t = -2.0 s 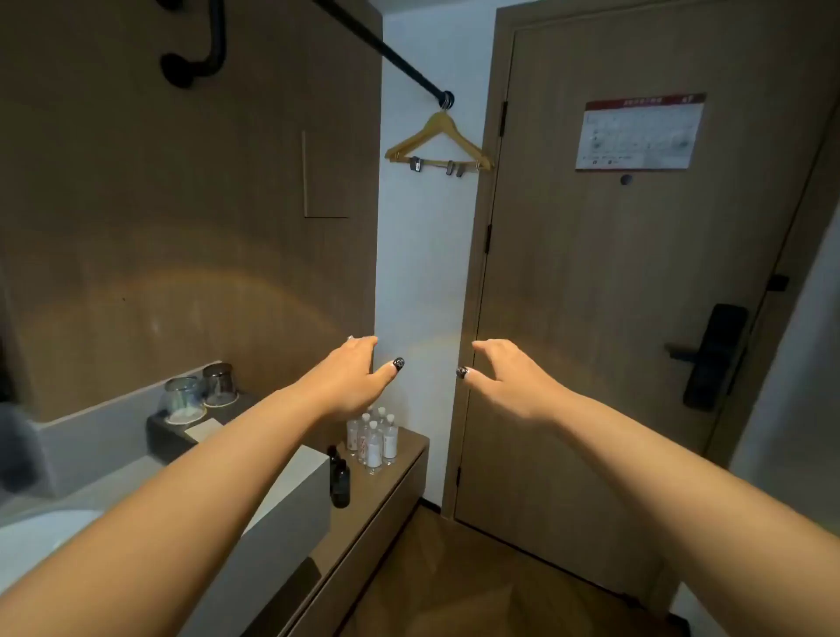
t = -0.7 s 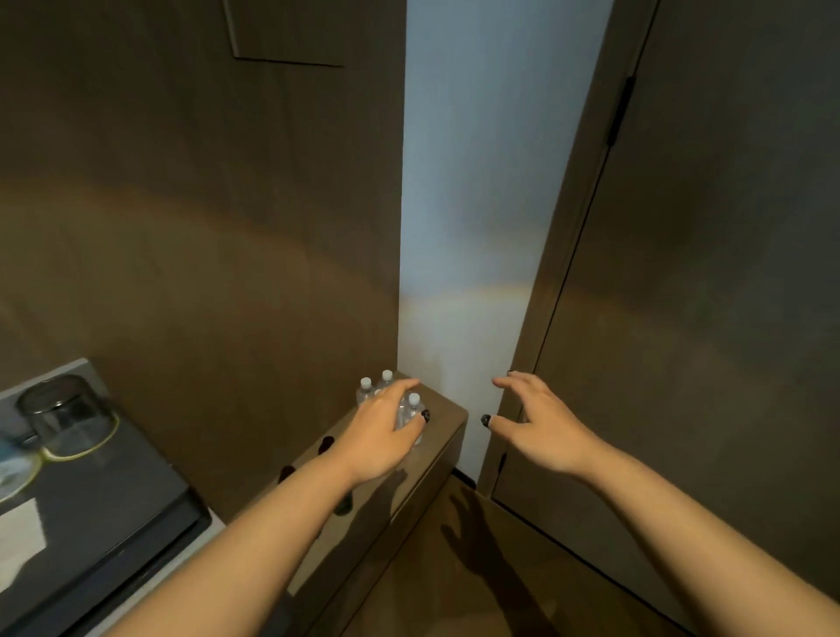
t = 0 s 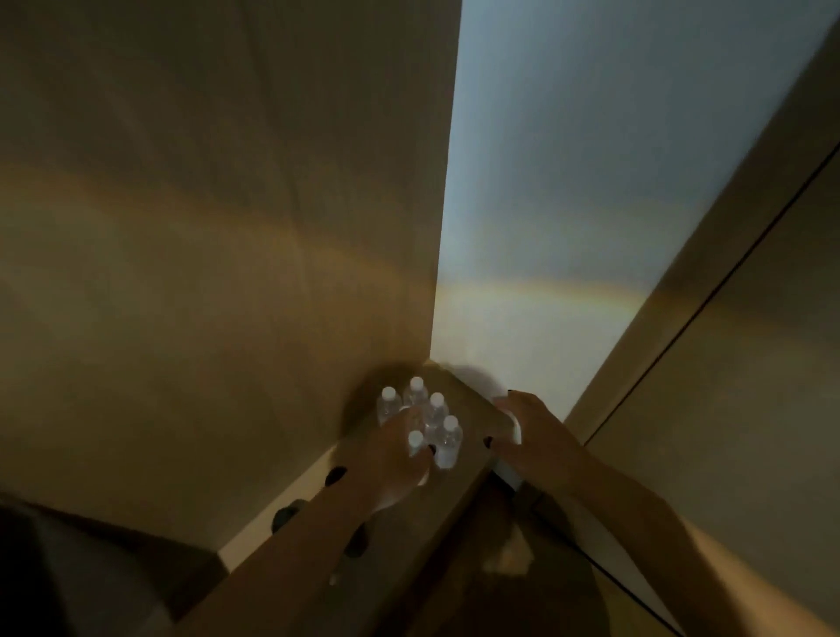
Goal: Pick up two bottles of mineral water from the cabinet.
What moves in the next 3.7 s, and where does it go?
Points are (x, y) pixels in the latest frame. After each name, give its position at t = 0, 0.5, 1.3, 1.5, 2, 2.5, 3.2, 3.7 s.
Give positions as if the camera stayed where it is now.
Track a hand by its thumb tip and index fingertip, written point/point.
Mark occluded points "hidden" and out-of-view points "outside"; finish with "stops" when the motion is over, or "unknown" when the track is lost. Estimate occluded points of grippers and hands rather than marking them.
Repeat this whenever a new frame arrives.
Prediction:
clear water bottle with white and red label: (417, 458) (417, 458) (416, 464) (411, 472) (404, 462) (386, 444) (377, 489) (381, 493)
left hand: (445, 416)/(428, 407) (421, 422)/(418, 411) (417, 448)/(413, 439) (411, 447)/(408, 443) (380, 408)/(385, 414) (370, 406)/(389, 409) (357, 439)/(378, 447) (364, 442)/(381, 451)
right hand: (494, 431)/(493, 403) (469, 432)/(466, 422) (456, 454)/(455, 433) (445, 465)/(446, 431) (417, 501)/(416, 463) (395, 484)/(398, 465) (435, 430)/(444, 420) (445, 431)/(455, 423)

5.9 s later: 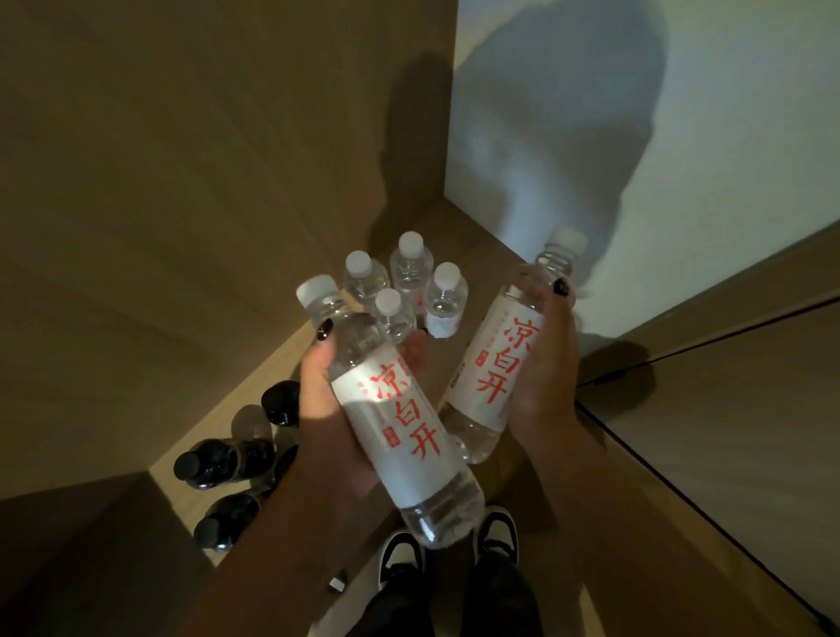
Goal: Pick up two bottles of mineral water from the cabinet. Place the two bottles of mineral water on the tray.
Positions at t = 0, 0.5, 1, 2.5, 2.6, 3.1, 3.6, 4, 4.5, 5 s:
clear water bottle with white and red label: (394, 418) (276, 184) hidden hidden hidden hidden hidden hidden hidden hidden
clear water bottle with white and red label: (505, 352) (720, 253) hidden hidden hidden hidden hidden hidden hidden hidden
left hand: (345, 329)/(392, 326) outside unknown
right hand: (547, 288)/(520, 293) outside/(677, 127) unknown

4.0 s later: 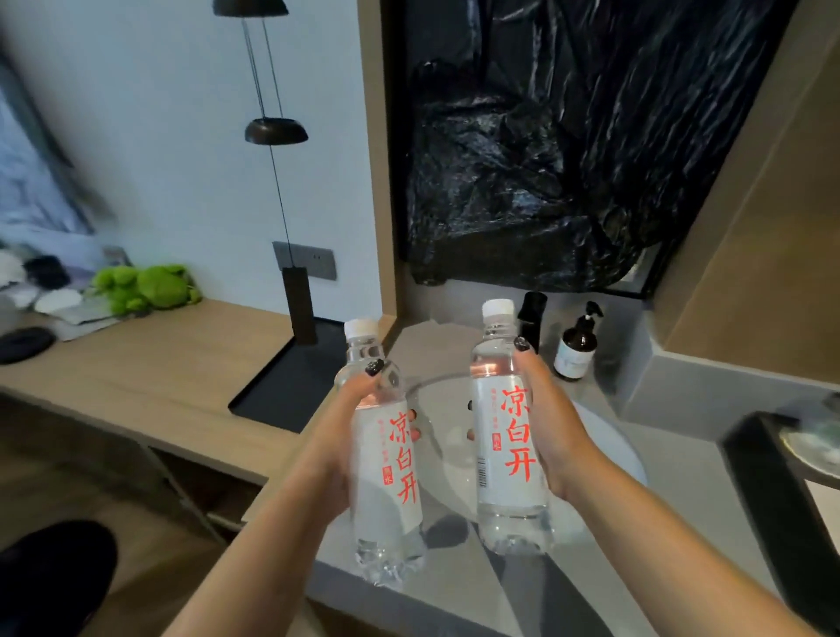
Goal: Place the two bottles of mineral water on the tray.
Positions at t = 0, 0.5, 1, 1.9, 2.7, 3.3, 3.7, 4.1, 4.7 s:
clear water bottle with white and red label: (381, 457) (305, 385) (223, 348) (218, 317) (289, 286) (306, 294) (317, 295) (320, 295) (304, 276)
clear water bottle with white and red label: (508, 433) (418, 379) (306, 339) (289, 308) (318, 285) (325, 294) (324, 290) (318, 283) (316, 276)
left hand: (395, 377)/(406, 392) (306, 326)/(332, 329) (225, 285)/(256, 302) (225, 268)/(241, 287) (292, 274)/(298, 268) (307, 296)/(311, 277) (319, 296)/(321, 276) (321, 295)/(320, 280) (297, 276)/(305, 256)
right hand: (502, 346)/(477, 379) (411, 311)/(399, 336) (315, 285)/(300, 310) (282, 258)/(285, 287) (325, 250)/(335, 264) (333, 263)/(338, 277) (328, 255)/(342, 279) (310, 257)/(336, 271) (314, 255)/(328, 256)

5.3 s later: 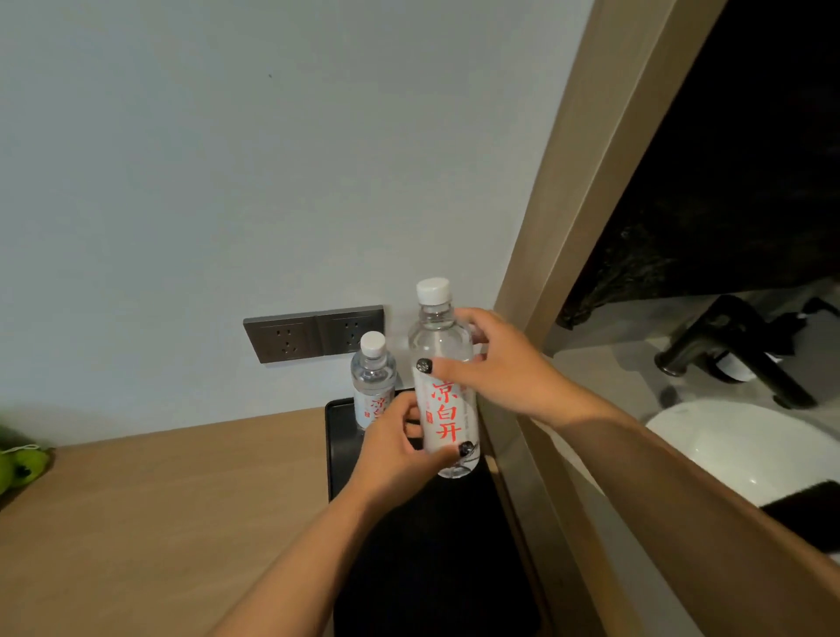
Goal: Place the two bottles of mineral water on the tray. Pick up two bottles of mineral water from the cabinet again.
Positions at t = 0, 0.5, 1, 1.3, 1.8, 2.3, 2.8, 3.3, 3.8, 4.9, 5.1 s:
clear water bottle with white and red label: (374, 386) (374, 386) (374, 385) (375, 387) (386, 390) (389, 392) (381, 393) (383, 397) (381, 392) (358, 353) (358, 353)
clear water bottle with white and red label: (444, 384) (449, 390) (437, 389) (438, 389) (437, 377) (438, 381) (430, 386) (426, 381) (425, 382) (440, 404) (440, 404)
left hand: (459, 449)/(438, 396) (443, 451)/(433, 406) (380, 377)/(357, 341) (388, 369)/(364, 327) (388, 379)/(394, 337) (388, 379)/(396, 336) (371, 367)/(377, 327) (374, 366)/(386, 333) (390, 356)/(383, 309) (564, 590)/(545, 504) outside/(692, 579)
right hand: (426, 359)/(438, 309) (439, 357)/(445, 331) (431, 389)/(433, 357) (435, 390)/(436, 360) (433, 386)/(436, 345) (434, 390)/(435, 350) (424, 396)/(425, 353) (421, 391)/(421, 351) (426, 388)/(454, 328) (568, 628)/(567, 533) outside/(758, 592)

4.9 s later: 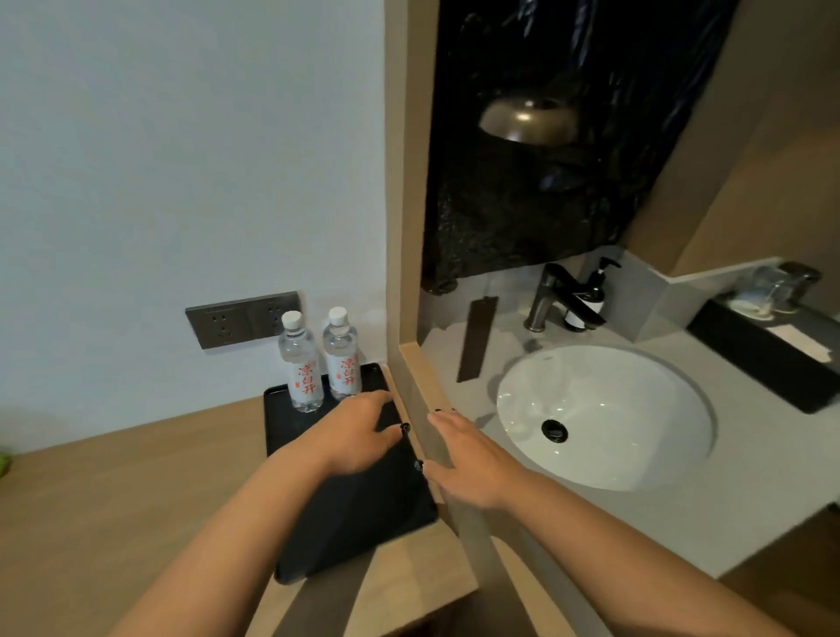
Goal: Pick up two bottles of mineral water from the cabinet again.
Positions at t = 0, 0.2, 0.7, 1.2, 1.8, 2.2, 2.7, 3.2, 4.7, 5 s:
left hand: (406, 423)/(400, 384) (508, 457)/(492, 411) outside outside outside outside outside outside (826, 393)/(807, 383) (821, 384)/(802, 377)
right hand: (418, 457)/(423, 408) (537, 473)/(540, 419) outside outside outside outside outside outside outside/(831, 378) (834, 388)/(833, 382)

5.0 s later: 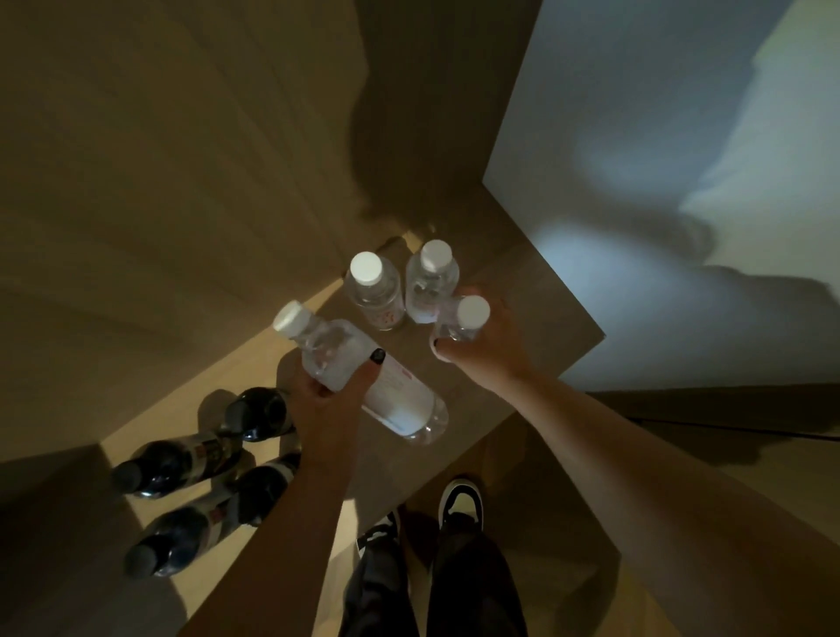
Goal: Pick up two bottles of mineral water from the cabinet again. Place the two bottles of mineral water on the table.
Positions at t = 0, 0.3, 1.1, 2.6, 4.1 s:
clear water bottle with white and red label: (365, 376) (349, 363) hidden hidden hidden
clear water bottle with white and red label: (458, 327) (487, 348) hidden hidden hidden
left hand: (371, 360)/(337, 338) (327, 325)/(338, 307) unknown
right hand: (434, 336)/(452, 304) (479, 345)/(486, 315) unknown

